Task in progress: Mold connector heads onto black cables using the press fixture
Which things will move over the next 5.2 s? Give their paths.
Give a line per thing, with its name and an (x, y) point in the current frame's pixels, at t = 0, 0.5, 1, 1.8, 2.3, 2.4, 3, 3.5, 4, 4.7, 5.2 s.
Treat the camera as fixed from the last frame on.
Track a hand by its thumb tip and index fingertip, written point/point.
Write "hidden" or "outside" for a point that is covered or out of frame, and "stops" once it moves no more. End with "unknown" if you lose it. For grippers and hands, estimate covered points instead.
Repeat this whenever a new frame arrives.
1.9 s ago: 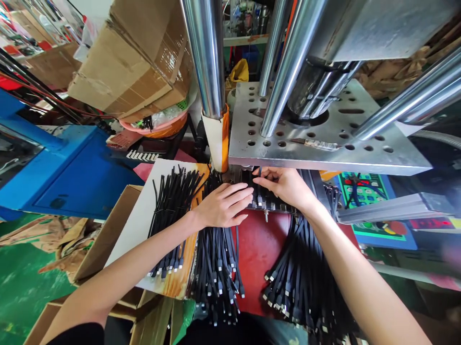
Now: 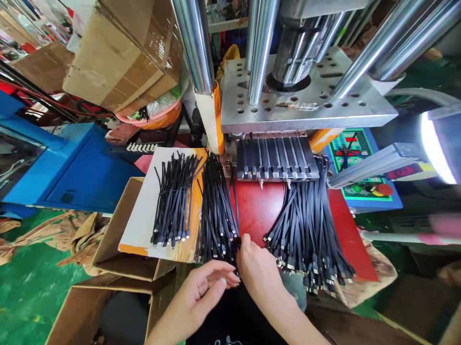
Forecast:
second pair of black flat cables: hidden hidden (270, 270) (266, 246) (263, 250) (261, 248) (252, 211) (267, 160) (265, 158) (266, 162) (263, 165)
left hand: (223, 281)/(233, 271) (253, 249)/(267, 256) (273, 248)/(295, 276) (275, 223)/(282, 227) (288, 232)/(286, 236) (289, 234)/(282, 238) (260, 160)/(257, 165) (257, 172)/(264, 162) (256, 179)/(264, 172) (270, 175)/(266, 155) (264, 139)/(261, 142)
right hand: (248, 248)/(242, 248) (286, 245)/(292, 255) (289, 318)/(281, 308) (272, 249)/(263, 244) (260, 242)/(254, 252) (256, 244)/(252, 258) (244, 247)/(249, 262) (257, 143)/(266, 157) (259, 140)/(266, 150) (279, 159)/(266, 152) (272, 130)/(262, 123)

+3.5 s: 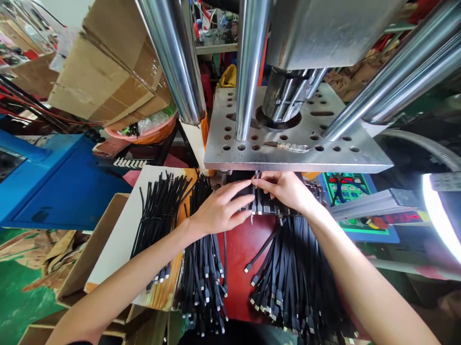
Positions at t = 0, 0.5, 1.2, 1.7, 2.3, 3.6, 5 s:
second pair of black flat cables: (258, 194) (256, 190) (258, 191) (255, 193) (256, 183) stops
third pair of black flat cables: hidden hidden hidden hidden hidden (288, 343) (255, 290)
left hand: (247, 207)/(255, 196) (246, 212)/(255, 204) (261, 210)/(258, 185) (257, 168)/(254, 169) (206, 239)/(199, 255) outside (274, 259)/(268, 271)
right hand: (247, 179)/(257, 190) (249, 173)/(258, 181) (272, 191)/(259, 180) (264, 159)/(255, 150) (307, 266)/(309, 271) (287, 324)/(270, 327) (247, 287)/(253, 310)

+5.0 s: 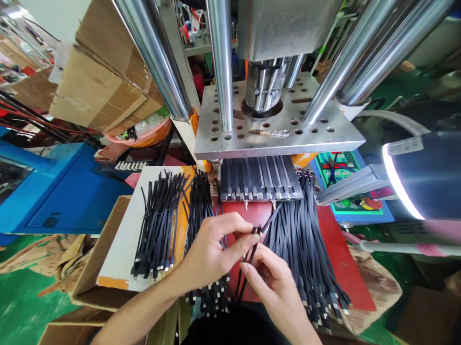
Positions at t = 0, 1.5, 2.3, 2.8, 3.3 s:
third pair of black flat cables: (246, 264) (272, 174) (269, 177) stops
left hand: (260, 233)/(256, 245) (274, 214)/(271, 188) (273, 214)/(269, 185) (274, 212)/(270, 184) (268, 177)/(264, 163)
right hand: (240, 264)/(248, 285) (279, 188)/(269, 183) (278, 194)/(271, 187) (280, 194)/(267, 185) (273, 160)/(264, 158)

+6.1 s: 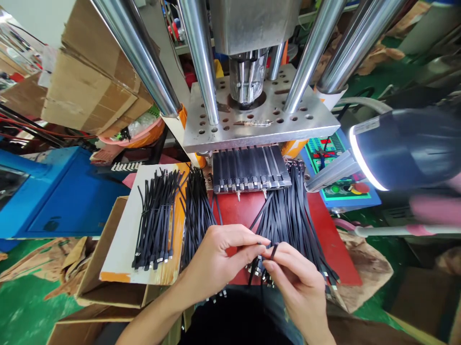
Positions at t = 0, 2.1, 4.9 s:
fourth pair of black flat cables: (259, 268) (280, 166) (276, 175)
left hand: (266, 248)/(278, 249) (290, 201)/(279, 173) (211, 288)/(213, 295)
right hand: (263, 258)/(256, 261) (283, 168)/(275, 166) unknown

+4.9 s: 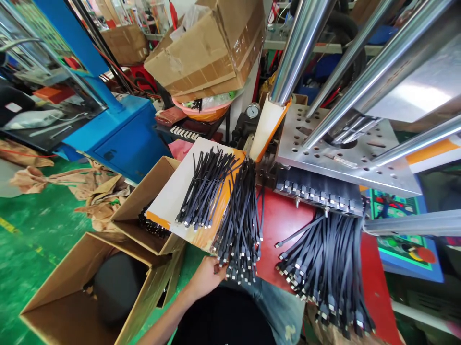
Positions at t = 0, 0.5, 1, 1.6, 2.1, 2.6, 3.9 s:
left hand: (235, 267)/(231, 274) (238, 273)/(236, 289) (247, 284)/(248, 292) (244, 287)/(239, 292) (246, 215)/(241, 224) (246, 211)/(240, 222) (241, 221)/(240, 228)

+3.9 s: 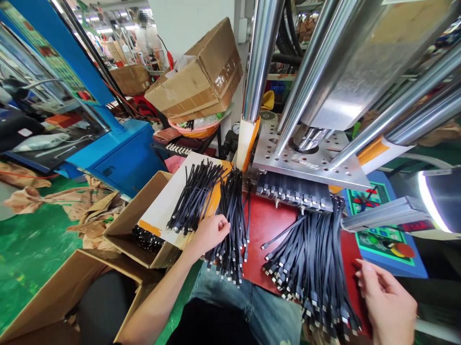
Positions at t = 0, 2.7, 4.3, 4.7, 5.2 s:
first pair of black flat cables: (266, 184) (266, 184) (266, 184) (266, 184) (284, 269)
second pair of black flat cables: (282, 188) (282, 188) (282, 188) (282, 188) (301, 276)
third pair of black flat cables: (300, 192) (300, 192) (300, 192) (300, 192) (325, 288)
fourth pair of black flat cables: (319, 196) (319, 196) (311, 191) (309, 189) (359, 301)
left hand: (228, 225)/(227, 232) (216, 237)/(220, 238) (216, 237)/(221, 237) (216, 240)/(219, 238) (270, 276)/(294, 248)
right hand: (359, 261)/(356, 262) (357, 264)/(357, 263) (300, 175)/(302, 170) (291, 162)/(297, 160) (400, 289)/(364, 262)

